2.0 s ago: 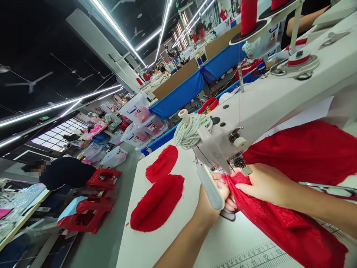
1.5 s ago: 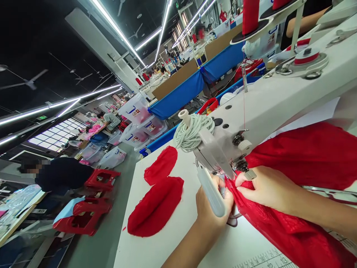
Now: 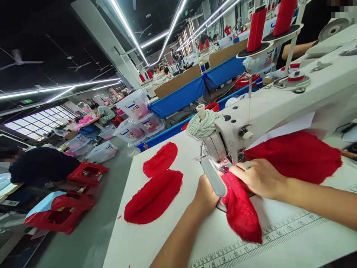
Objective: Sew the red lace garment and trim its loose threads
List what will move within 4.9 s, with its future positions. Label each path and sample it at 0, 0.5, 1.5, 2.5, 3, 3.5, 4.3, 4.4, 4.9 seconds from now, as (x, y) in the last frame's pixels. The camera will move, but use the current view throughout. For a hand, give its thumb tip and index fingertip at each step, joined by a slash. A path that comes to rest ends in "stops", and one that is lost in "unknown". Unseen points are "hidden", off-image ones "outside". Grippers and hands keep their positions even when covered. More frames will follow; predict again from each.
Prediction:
red lace garment piece: (241, 208) (242, 207) (248, 207) (251, 205) (244, 202) (258, 211) (263, 215) stops
left hand: (220, 186)/(222, 189) (220, 187)/(225, 185) (223, 184)/(231, 186) unknown
right hand: (242, 171)/(235, 176) (243, 169)/(236, 177) (241, 169)/(237, 176) (237, 177)/(245, 187) (238, 176)/(249, 190) (239, 178)/(247, 190) (239, 178)/(249, 189) stops

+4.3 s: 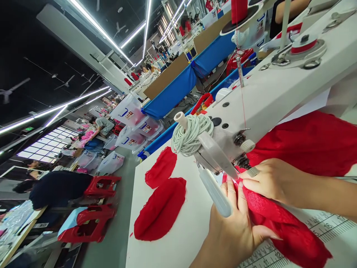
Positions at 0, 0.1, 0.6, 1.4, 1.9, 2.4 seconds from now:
red lace garment piece: (282, 226) (282, 226) (282, 223) (276, 219) (276, 219) (273, 215)
left hand: (287, 248)/(241, 183) (288, 249)/(241, 183) (282, 240)/(239, 182) (272, 227)/(236, 182) (272, 229)/(235, 183) (270, 224)/(238, 179)

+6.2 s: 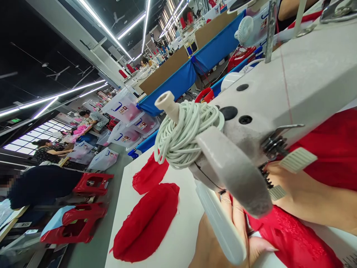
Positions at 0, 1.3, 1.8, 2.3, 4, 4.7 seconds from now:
red lace garment piece: (291, 240) (287, 238) (287, 237) (287, 234) (278, 226) outside
left hand: (265, 243)/(233, 191) (270, 242)/(235, 189) (266, 239)/(235, 188) (264, 236)/(235, 189) (281, 253)/(236, 203) (222, 201)/(220, 195)
right hand: (256, 183)/(254, 193) (253, 182)/(261, 196) (253, 180)/(266, 197) (254, 167)/(268, 181) (261, 182)/(289, 192) outside

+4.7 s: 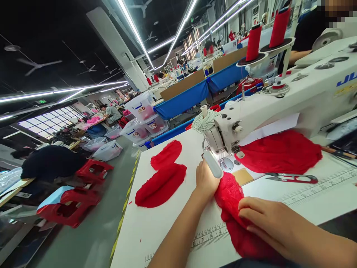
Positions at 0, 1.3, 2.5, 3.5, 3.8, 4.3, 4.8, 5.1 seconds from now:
red lace garment piece: (235, 212) (242, 205) (248, 218) (247, 219) (247, 219) (247, 219) (237, 211) (246, 207)
metal thread snips: (292, 178) (288, 179) (235, 181) (233, 180) (232, 180) (232, 180) (242, 203) (255, 186)
left hand: (215, 170)/(214, 166) (218, 182)/(212, 180) (231, 184)/(221, 186) (228, 188)/(218, 191) (228, 188)/(219, 191) (229, 189)/(219, 192) (219, 174)/(216, 182) (228, 182)/(222, 187)
right hand: (248, 217)/(243, 226) (284, 180)/(282, 178) (238, 185)/(236, 188) unknown

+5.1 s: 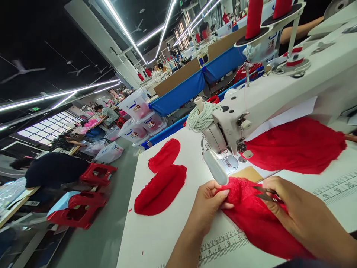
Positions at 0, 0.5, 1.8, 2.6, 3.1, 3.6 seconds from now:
red lace garment piece: (259, 220) (263, 211) (262, 206) (258, 212) (267, 206) (270, 211)
metal thread snips: (271, 196) (271, 188) (265, 214) (271, 192) (286, 195) (304, 197)
left hand: (236, 189)/(227, 192) (232, 183)/(233, 185) (232, 184)/(232, 186) (228, 183)/(227, 185) (225, 181)/(224, 187) (237, 189)/(228, 186)
right hand: (263, 195)/(264, 197) (272, 187)/(258, 182) (256, 193)/(240, 194) (252, 184)/(253, 194) unknown

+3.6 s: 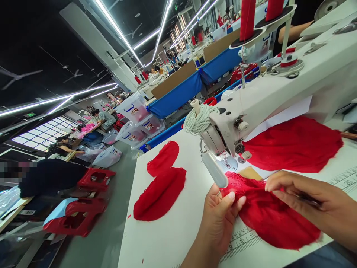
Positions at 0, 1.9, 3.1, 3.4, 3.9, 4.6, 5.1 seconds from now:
red lace garment piece: (271, 214) (261, 218) (270, 225) (269, 225) (275, 227) (273, 222) (278, 224)
metal thread snips: (304, 198) (273, 227) (259, 198) (261, 186) (250, 190) (254, 179) (263, 184)
left hand: (237, 191)/(228, 189) (241, 192)/(248, 195) (241, 195)/(254, 196) (239, 192)/(251, 199) (236, 193)/(247, 210) (240, 194)/(246, 196) (236, 190)/(246, 195)
right hand: (272, 192)/(268, 197) (255, 189)/(259, 204) (247, 193)/(242, 201) (243, 181)/(249, 194) (266, 186)/(245, 186) (258, 181)/(244, 175) (246, 185)/(242, 190)

